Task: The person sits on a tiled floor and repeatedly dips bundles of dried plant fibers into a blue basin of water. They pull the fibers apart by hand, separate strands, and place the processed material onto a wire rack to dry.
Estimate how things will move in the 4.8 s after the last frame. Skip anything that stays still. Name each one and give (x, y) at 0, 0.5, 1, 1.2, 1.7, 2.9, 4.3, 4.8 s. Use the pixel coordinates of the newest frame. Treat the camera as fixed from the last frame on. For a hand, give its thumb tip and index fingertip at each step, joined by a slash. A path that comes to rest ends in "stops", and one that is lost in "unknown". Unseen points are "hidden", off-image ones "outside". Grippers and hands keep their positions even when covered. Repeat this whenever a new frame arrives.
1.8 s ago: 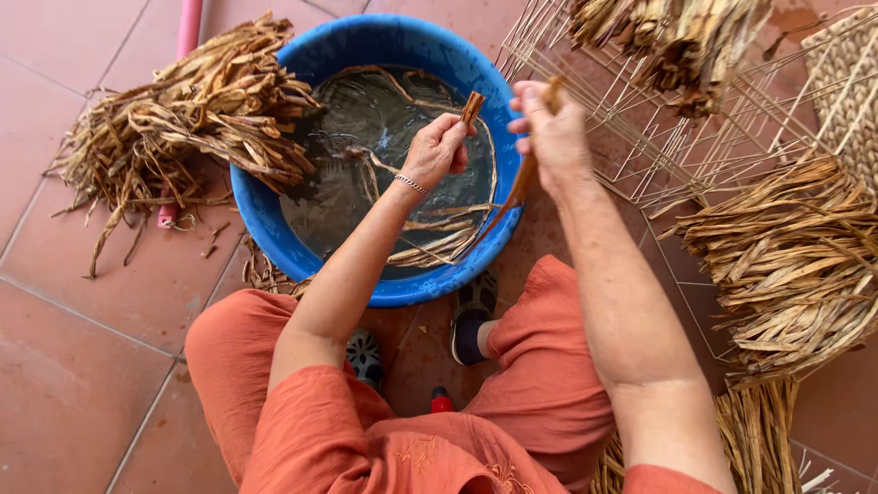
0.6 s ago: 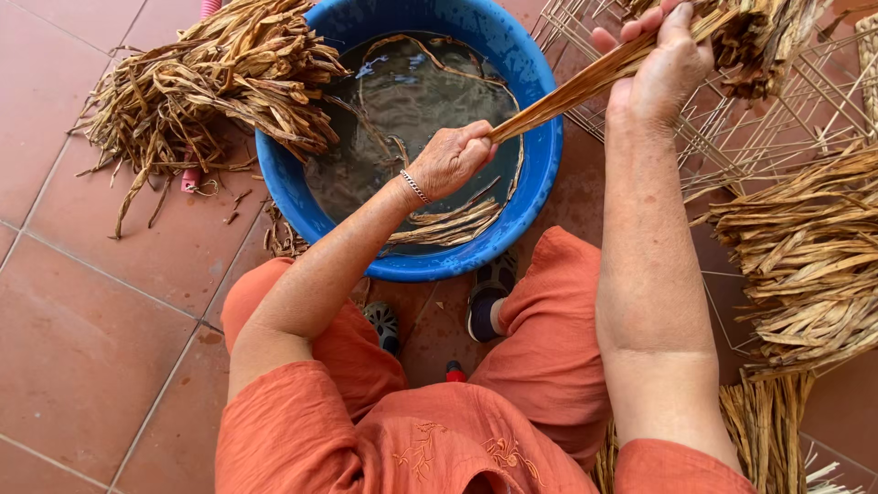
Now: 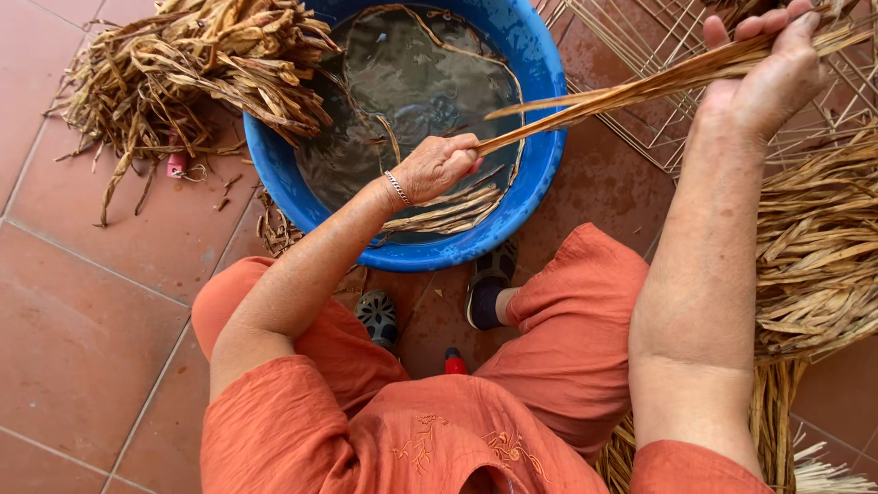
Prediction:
bundle of long tan plant fibers: (645, 86) (656, 114) (643, 107) (605, 110) (587, 109) (556, 96) (635, 102) (594, 126)
left hand: (466, 154)/(465, 167) (419, 172)/(422, 183) (381, 162)/(384, 137) (425, 181)/(425, 172) (472, 163)/(471, 165) (479, 114)/(484, 132) (375, 170)/(374, 161) (481, 193)/(476, 184)

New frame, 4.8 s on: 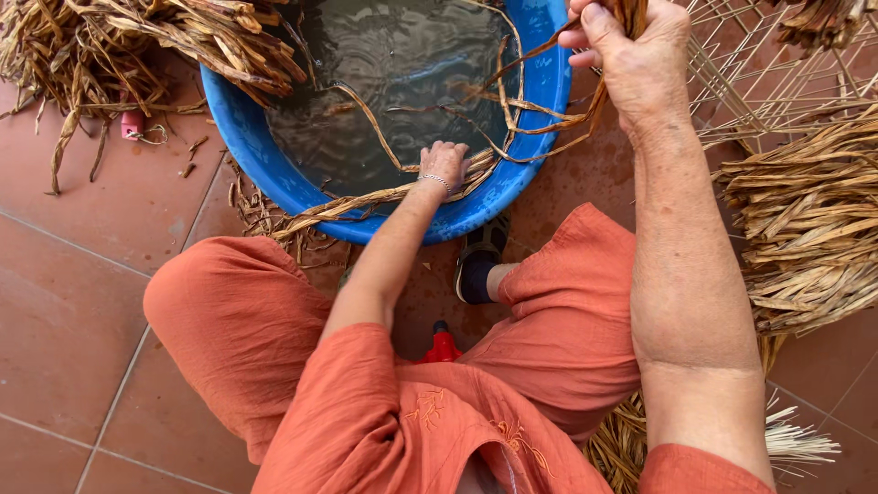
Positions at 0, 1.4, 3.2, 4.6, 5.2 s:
bundle of long tan plant fibers: (601, 89) (520, 52) (648, 74) (491, 74) (537, 25)
left hand: (472, 160)/(467, 149) (472, 28)/(480, 58) (367, 133)/(367, 102) outside/(475, 23) (486, 52)/(492, 80)
right hand: outside outside (808, 19)/(816, 28) outside outside

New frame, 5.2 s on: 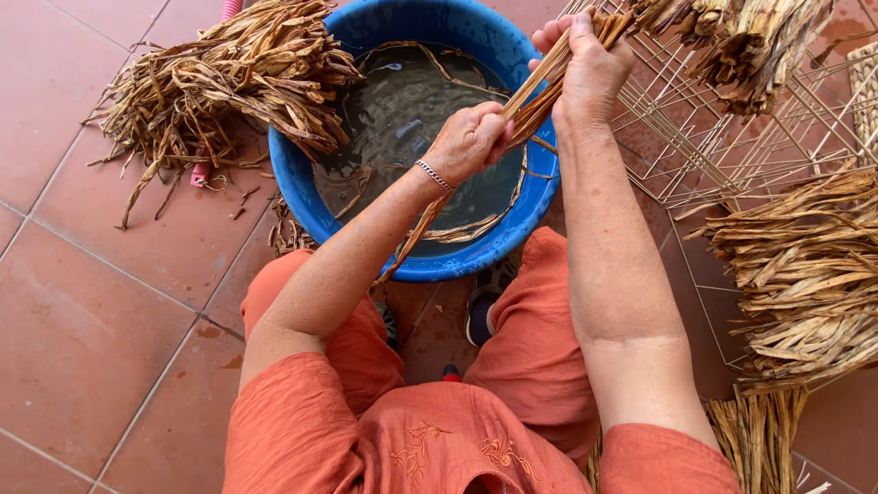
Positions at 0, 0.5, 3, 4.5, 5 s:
bundle of long tan plant fibers: (538, 102) (588, 100) (620, 144) (508, 148) (531, 121)
left hand: (498, 120)/(503, 141) (495, 152)/(498, 173) (399, 196)/(382, 205) (488, 91)/(490, 112) (487, 119)/(489, 140)
right hand: (586, 11)/(569, 21) (689, 9)/(669, 8) unknown

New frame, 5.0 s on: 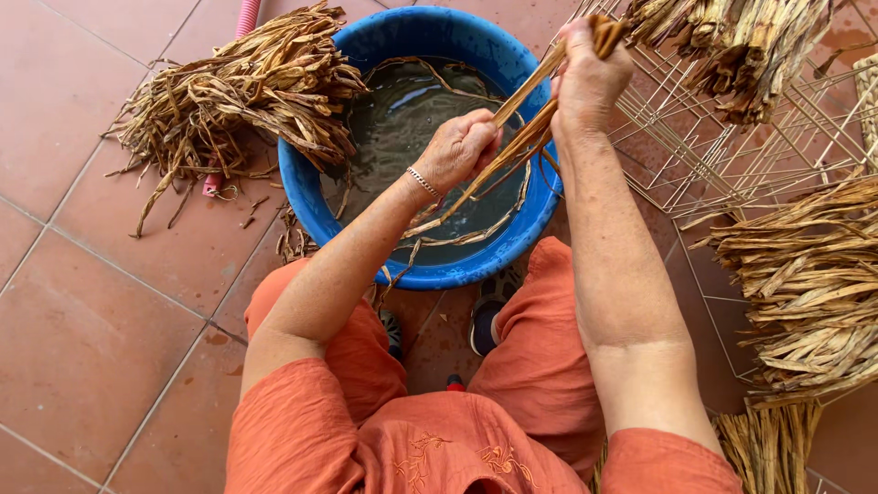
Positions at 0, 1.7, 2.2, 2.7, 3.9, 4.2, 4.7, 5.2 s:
bundle of long tan plant fibers: (532, 132) (608, 163) (607, 156) (560, 159) (501, 160) (499, 153) (481, 162) (501, 151)
left hand: (489, 130)/(491, 150) (410, 208)/(413, 221) (389, 207)/(379, 206) (465, 246)/(465, 243) (440, 133)/(451, 119) (445, 160)/(457, 155) (456, 113)/(466, 108) (474, 124)/(479, 143)

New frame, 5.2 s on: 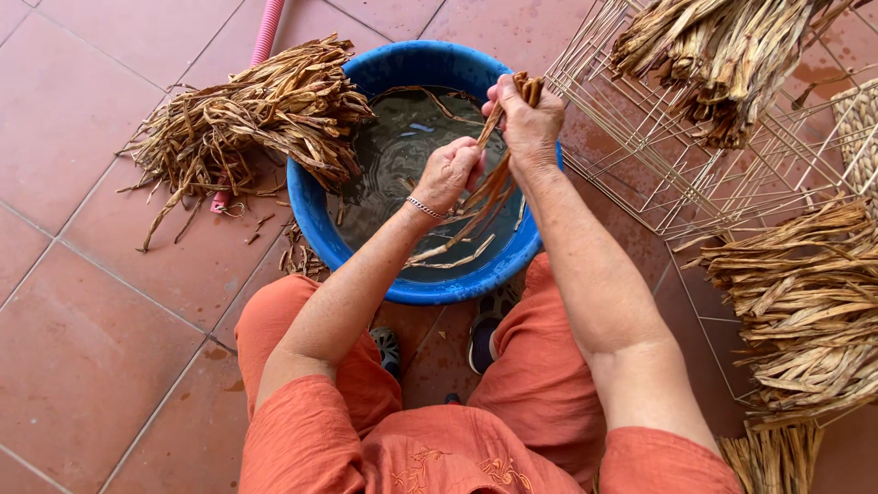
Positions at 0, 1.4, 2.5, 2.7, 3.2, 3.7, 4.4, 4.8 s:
bundle of long tan plant fibers: (499, 172) (610, 162) (532, 182) (507, 191) (493, 183) (508, 155) (556, 136) (587, 136)
left hand: (474, 146)/(478, 164) (433, 222)/(434, 228) (452, 154)/(457, 160) (455, 129)/(460, 135) (473, 124)/(481, 130) (489, 135)/(500, 147) (453, 188)/(458, 203) (420, 212)/(424, 224)
right hand: (498, 81)/(492, 91) (746, 85)/(719, 94) (519, 113)/(526, 109) (492, 111)/(487, 112) (479, 107)/(472, 114) (528, 66)/(524, 79) (625, 47)/(617, 56) (690, 50)/(685, 63)

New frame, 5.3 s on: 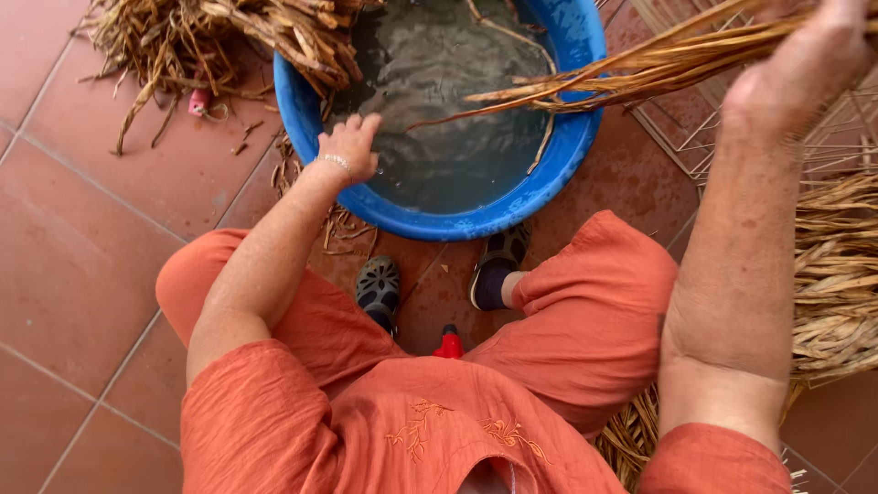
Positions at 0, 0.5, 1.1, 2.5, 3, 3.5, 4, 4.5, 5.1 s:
bundle of long tan plant fibers: (658, 66) (563, 75) (490, 82) (512, 8) (555, 72) outside outside outside outside
left hand: (380, 150)/(383, 122) (381, 116)/(382, 108) (400, 173)/(402, 158) (423, 95)/(413, 80) (386, 98)/(376, 86) unknown

